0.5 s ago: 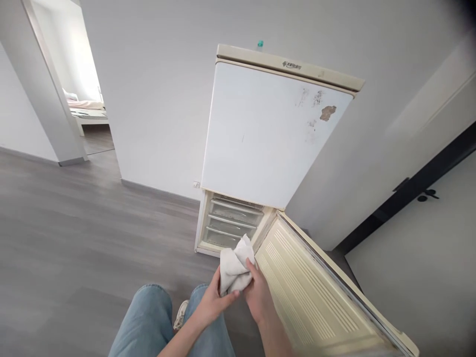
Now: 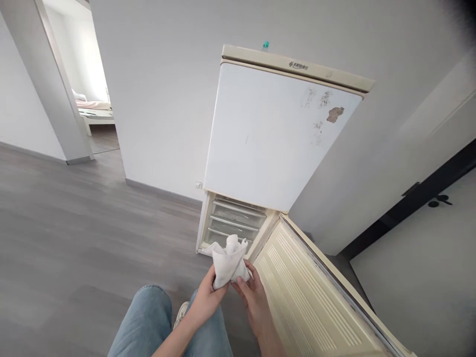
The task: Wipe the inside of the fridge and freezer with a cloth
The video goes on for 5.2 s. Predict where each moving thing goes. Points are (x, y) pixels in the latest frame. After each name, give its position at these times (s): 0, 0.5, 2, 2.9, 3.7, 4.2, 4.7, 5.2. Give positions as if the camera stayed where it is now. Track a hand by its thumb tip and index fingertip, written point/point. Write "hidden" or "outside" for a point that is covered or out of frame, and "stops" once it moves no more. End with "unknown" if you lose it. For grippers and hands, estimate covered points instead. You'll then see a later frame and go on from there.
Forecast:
white cleaning cloth: (229, 261) (226, 283) (230, 305) (251, 314) (252, 310) (262, 297) (255, 263) (233, 305)
left hand: (230, 279)/(228, 262) (204, 264)/(206, 262) (198, 300)/(206, 295) (213, 326)/(207, 328) (240, 287)/(252, 283) (236, 278)/(242, 262) (239, 247)/(236, 248) (220, 284)/(225, 285)
right hand: (241, 277)/(242, 262) (255, 285)/(256, 283) (275, 283)/(274, 288) (281, 284)/(277, 287) (277, 261)/(276, 268) (273, 258)/(272, 265) (287, 255)/(279, 246) (239, 274)/(236, 271)

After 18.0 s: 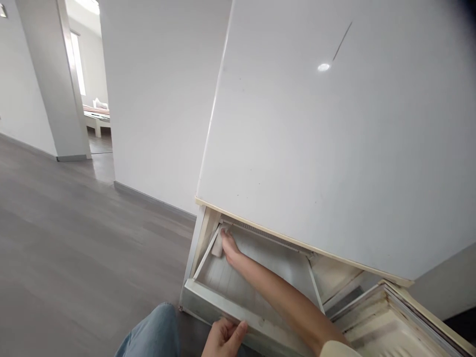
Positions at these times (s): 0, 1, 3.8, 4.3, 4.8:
white cleaning cloth: hidden (229, 238) (241, 242) (222, 250) (253, 242)

